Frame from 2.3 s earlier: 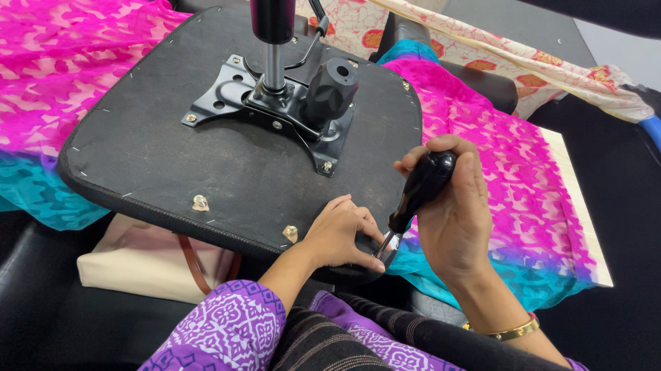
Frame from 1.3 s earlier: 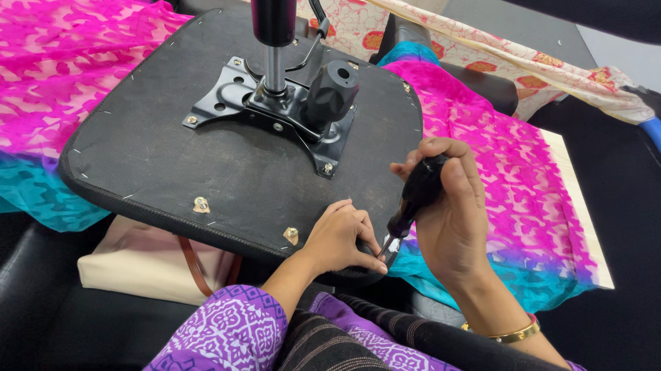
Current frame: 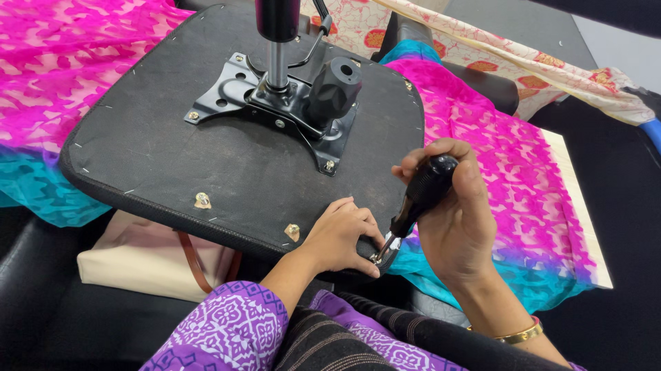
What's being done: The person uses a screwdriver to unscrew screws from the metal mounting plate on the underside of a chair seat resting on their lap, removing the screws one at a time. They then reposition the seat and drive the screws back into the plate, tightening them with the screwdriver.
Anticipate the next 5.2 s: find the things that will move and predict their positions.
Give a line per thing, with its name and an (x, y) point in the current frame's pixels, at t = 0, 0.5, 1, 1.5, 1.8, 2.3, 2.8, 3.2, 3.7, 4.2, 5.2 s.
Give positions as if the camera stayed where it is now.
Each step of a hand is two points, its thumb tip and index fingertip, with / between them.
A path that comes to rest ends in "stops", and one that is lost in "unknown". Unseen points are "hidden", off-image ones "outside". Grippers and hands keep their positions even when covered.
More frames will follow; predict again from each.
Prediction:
black-handled screwdriver: (414, 204) (429, 223) (425, 216) (426, 213) (426, 210) (424, 205) (424, 208) (424, 215) (425, 215) (429, 215) (428, 209)
left hand: (376, 276)/(375, 253) (376, 276)/(376, 256) (378, 277)/(378, 254) (423, 239)/(418, 197) (419, 230)/(417, 195) (422, 225)/(415, 191) (427, 236)/(417, 195) (427, 241)/(408, 206) (428, 242)/(408, 208) (427, 241)/(406, 217) (420, 237)/(413, 207)
right hand: (467, 165)/(431, 152) (485, 156)/(448, 215) (464, 174)/(454, 149) (484, 177)/(448, 167) (489, 183)/(459, 167) (480, 182)/(460, 162) (475, 198)/(459, 167) (448, 212)/(446, 175) (448, 212)/(448, 176) (454, 206)/(450, 173) (483, 192)/(454, 161)

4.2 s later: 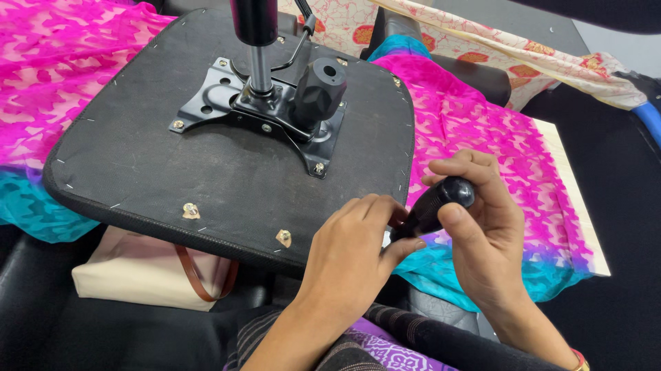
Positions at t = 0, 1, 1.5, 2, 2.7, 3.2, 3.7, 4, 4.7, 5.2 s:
black-handled screwdriver: (421, 215) (419, 210) (421, 209) (423, 217) (422, 215) (420, 215) (443, 220) (464, 203) (460, 201) (434, 204)
left hand: (420, 242)/(398, 218) (413, 238)/(404, 208) (418, 247)/(407, 213) (421, 245)/(404, 214) (416, 244)/(406, 210) (412, 249)/(404, 206) (378, 266)/(375, 257) (380, 271)/(370, 259) (379, 259)/(366, 257) (330, 221)/(327, 220)
right hand: (445, 206)/(440, 172) (474, 190)/(444, 159) (465, 197)/(453, 157) (448, 211)/(446, 172) (450, 207)/(448, 163) (440, 211)/(448, 169) (476, 201)/(487, 170) (488, 185)/(509, 162) (485, 185)/(508, 163) (433, 194)/(466, 156)

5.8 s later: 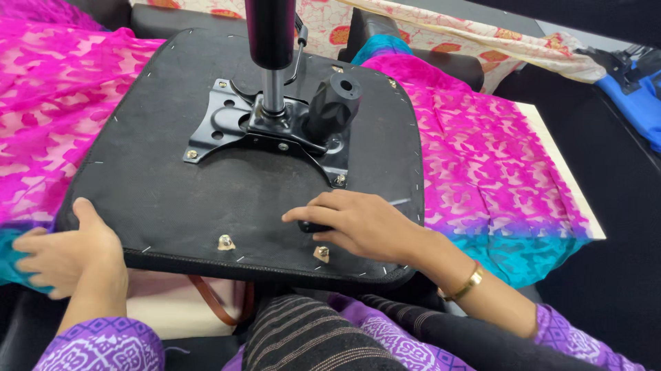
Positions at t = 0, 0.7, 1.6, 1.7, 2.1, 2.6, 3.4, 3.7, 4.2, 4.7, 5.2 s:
black-handled screwdriver: (333, 222) (356, 213) (341, 211) (341, 211) (338, 211) (312, 180) (263, 110) (261, 83) (248, 90) (240, 91) (233, 97)
black office chair seat with column and base: (259, 162) (292, 175) (285, 147) (284, 146) (284, 146) (281, 153) (271, 149) stops
small silver screw: (192, 155) (192, 155) (192, 155) (192, 155) (192, 155) (192, 155) (192, 155) (192, 155) (186, 131) (181, 124) (178, 125)
left hand: (90, 200)/(47, 232) (151, 205)/(164, 230) (252, 158)/(214, 129) (263, 154)/(222, 122) (315, 245)/(324, 197) (286, 194)/(288, 169) (198, 115)/(203, 111) (230, 155)/(217, 142) (230, 153)/(217, 138) (224, 146)/(216, 137) (219, 143)/(215, 141)
right hand: (316, 241)/(287, 217) (310, 223)/(285, 197) (305, 31)/outside (302, 24)/outside (298, 24)/outside (296, 31)/(335, 5) (247, 123)/(252, 97) (235, 92)/(243, 71) (223, 98)/(229, 81) (211, 102)/(219, 82) (204, 107)/(211, 84)

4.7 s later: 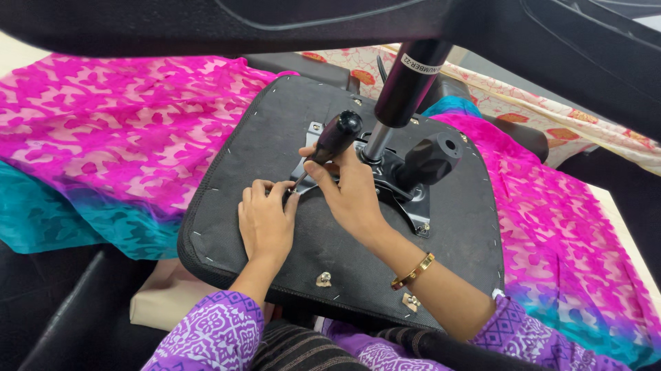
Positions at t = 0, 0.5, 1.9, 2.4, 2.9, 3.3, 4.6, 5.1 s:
right hand: (308, 165)/(314, 146) (302, 169)/(308, 148) (314, 167)/(324, 150) (311, 165)/(321, 147) (306, 171)/(316, 150) (313, 163)/(310, 146) (309, 166)/(315, 128) (304, 161)/(325, 116)

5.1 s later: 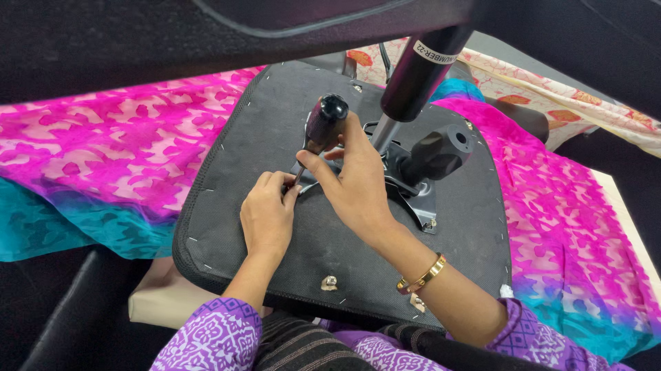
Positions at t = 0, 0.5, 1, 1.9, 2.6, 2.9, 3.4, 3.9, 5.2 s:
left hand: (298, 187)/(290, 184) (298, 186)/(288, 184) (298, 187)/(293, 182) (298, 187)/(293, 182) (297, 187)/(291, 183) (297, 188)/(291, 183) (298, 187)/(293, 183) (271, 193)/(279, 174) (294, 215)/(299, 222)
right hand: (301, 153)/(324, 103) (306, 155)/(331, 89) (317, 128)/(323, 93) (331, 117)/(326, 97) (321, 122)/(318, 98) (319, 121)/(328, 106) (321, 129)/(340, 118) (327, 130)/(345, 118) (324, 109)/(330, 80)

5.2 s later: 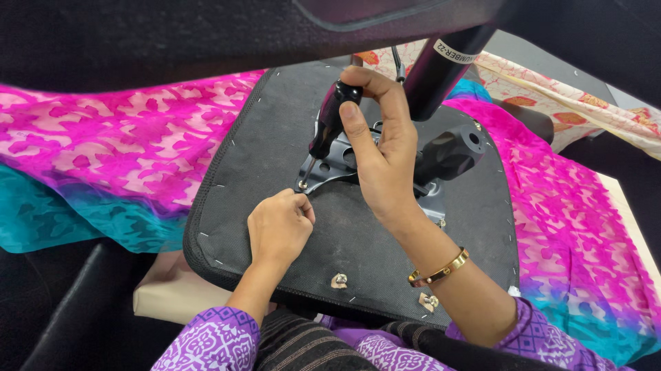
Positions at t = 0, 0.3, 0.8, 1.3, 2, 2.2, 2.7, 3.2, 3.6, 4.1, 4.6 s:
black-handled screwdriver: (324, 136) (317, 142) (326, 139) (335, 146) (338, 140) (334, 146) (336, 137) (334, 138) (333, 147) (336, 139) (332, 145)
left hand: (302, 213)/(307, 220) (300, 212)/(305, 219) (305, 205)/(304, 206) (288, 202)/(299, 221) (294, 211)/(289, 230) (294, 210)/(297, 223) (296, 209)/(299, 221) (305, 197)/(301, 199) (307, 199)/(302, 181) (302, 194)/(300, 182) (306, 189)/(300, 182)
right hand: (342, 108)/(348, 78) (326, 128)/(334, 102) (339, 114)/(344, 92) (354, 119)/(362, 105) (383, 104)/(355, 91) (357, 122)/(345, 104) (369, 104)/(347, 92) (361, 115)/(352, 90) (347, 122)/(349, 101) (374, 107)/(353, 98) (345, 122)/(345, 107)

